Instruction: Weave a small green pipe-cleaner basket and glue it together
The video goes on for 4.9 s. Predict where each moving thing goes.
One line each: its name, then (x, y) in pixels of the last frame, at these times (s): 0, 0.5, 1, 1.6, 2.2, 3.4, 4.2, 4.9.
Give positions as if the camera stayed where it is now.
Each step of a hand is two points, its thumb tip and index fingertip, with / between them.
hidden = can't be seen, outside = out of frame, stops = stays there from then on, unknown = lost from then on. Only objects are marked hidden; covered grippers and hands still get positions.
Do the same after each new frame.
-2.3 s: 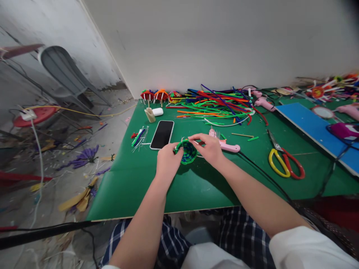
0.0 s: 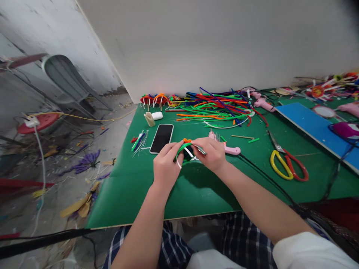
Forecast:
green and blue woven pipe-cleaner basket: (187, 149) (186, 148) (186, 149) (187, 149) (186, 149) (184, 155) (185, 158) (186, 160)
left hand: (180, 152)/(186, 142) (179, 151)/(184, 141) (179, 152)/(185, 141) (181, 153)/(187, 143) (180, 152)/(185, 142) (179, 151)/(182, 147) (182, 150)/(182, 149) (182, 151)/(181, 153)

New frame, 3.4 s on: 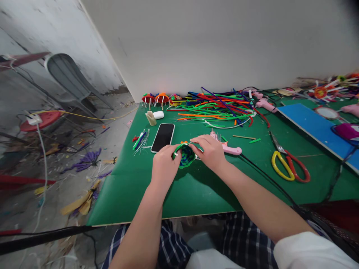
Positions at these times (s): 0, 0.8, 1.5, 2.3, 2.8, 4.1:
green and blue woven pipe-cleaner basket: (185, 155) (186, 158) (187, 159) (187, 158) (186, 157) (179, 150)
left hand: (180, 150)/(183, 147) (183, 150)/(183, 148) (183, 150)/(182, 153) (183, 150)/(182, 152) (183, 153)/(185, 148) (178, 148)/(176, 140)

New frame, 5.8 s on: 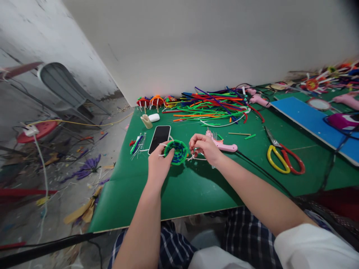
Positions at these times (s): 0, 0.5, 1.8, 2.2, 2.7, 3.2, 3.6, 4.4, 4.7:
green and blue woven pipe-cleaner basket: (176, 152) (177, 152) (174, 151) (177, 152) (178, 153) (177, 153) (176, 153) (174, 149) (171, 147)
pink hot glue gun: (218, 143) (218, 143) (213, 144) (213, 144) (214, 144) (211, 144) (211, 141) (197, 165) (196, 167)
left hand: (174, 149)/(173, 142) (174, 149)/(173, 143) (172, 148)/(171, 142) (174, 149)/(174, 144) (176, 149)/(176, 145) (174, 149)/(174, 144) (173, 149)/(173, 144) (169, 148)/(167, 141) (165, 148)/(164, 137)
right hand: (195, 147)/(193, 145) (192, 145)/(191, 146) (211, 132)/(212, 134) (220, 130)/(217, 131) (228, 126)/(228, 130) (216, 146)/(216, 140) (217, 145)/(215, 139) (201, 167)/(202, 164) (199, 168)/(203, 164)

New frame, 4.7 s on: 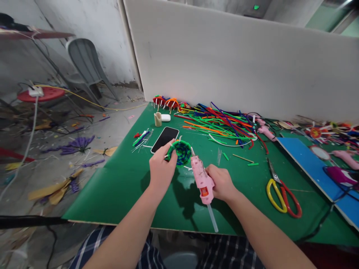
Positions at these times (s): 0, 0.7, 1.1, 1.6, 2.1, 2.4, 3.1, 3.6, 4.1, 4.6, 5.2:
green and blue woven pipe-cleaner basket: (180, 152) (182, 154) (182, 154) (182, 154) (179, 152) (172, 148) (173, 149) (173, 148) (174, 150) (189, 159) (190, 160)
pink hot glue gun: (203, 180) (202, 178) (202, 178) (203, 178) (211, 161) (218, 159) (223, 166) stops
short white stick: hidden hidden hidden hidden hidden (201, 164) (201, 164) (198, 164) (204, 149) (205, 150) (200, 150)
left hand: (175, 151)/(176, 140) (177, 153)/(182, 144) (177, 154)/(182, 143) (177, 154)/(181, 142) (171, 151)/(176, 142) (168, 147)/(168, 136) (168, 146)/(169, 136) (168, 146)/(169, 135) (169, 147)/(170, 136) (183, 157)/(188, 147) (184, 158)/(188, 148)
right hand: (201, 182)/(205, 179) (202, 180)/(204, 177) (201, 180)/(205, 177) (201, 179)/(205, 177) (211, 168)/(212, 161) (221, 166)/(222, 160) (211, 160)/(210, 163) (202, 164)/(200, 166) (205, 153)/(204, 155) (209, 151)/(208, 150) (204, 151)/(202, 150)

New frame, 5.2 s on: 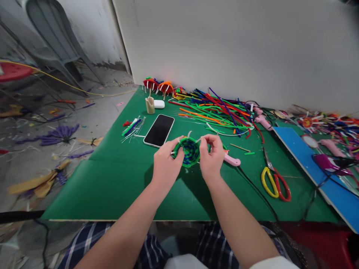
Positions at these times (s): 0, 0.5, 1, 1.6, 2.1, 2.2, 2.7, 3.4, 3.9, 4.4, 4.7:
right hand: (203, 140)/(202, 139) (203, 142)/(199, 138) (195, 143)/(197, 138) (195, 145)/(197, 139) (196, 145)/(198, 136) (197, 145)/(199, 136) (196, 145)/(201, 134) (197, 146)/(205, 132) (196, 146)/(207, 130) (197, 144)/(204, 134) (195, 144)/(204, 130)

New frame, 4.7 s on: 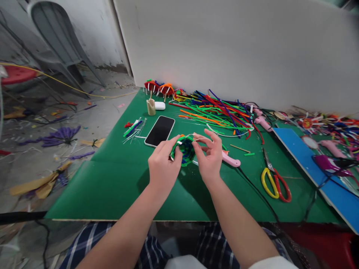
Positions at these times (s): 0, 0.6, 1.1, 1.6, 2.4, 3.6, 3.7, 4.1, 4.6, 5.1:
green and blue woven pipe-cleaner basket: (185, 149) (186, 150) (187, 150) (187, 149) (186, 148) (185, 148) (185, 148) (186, 149) (185, 147) (171, 141)
short white stick: (199, 139) (199, 138) (200, 140) (200, 142) (199, 141) (197, 140) (197, 141) (199, 141) (196, 138) (187, 130)
left hand: (178, 147)/(183, 138) (177, 148)/(183, 137) (179, 150)/(185, 138) (178, 149)/(185, 138) (176, 148)/(183, 137) (176, 147)/(182, 136) (176, 148)/(182, 137) (177, 149)/(184, 138) (176, 148)/(182, 136) (164, 141)/(166, 131)
right hand: (195, 145)/(204, 131) (196, 145)/(195, 141) (197, 144)/(198, 144) (197, 145)/(195, 141) (195, 147)/(194, 140) (194, 146)/(193, 141) (196, 146)/(193, 142) (197, 145)/(194, 143) (191, 148)/(192, 139) (202, 145)/(202, 143)

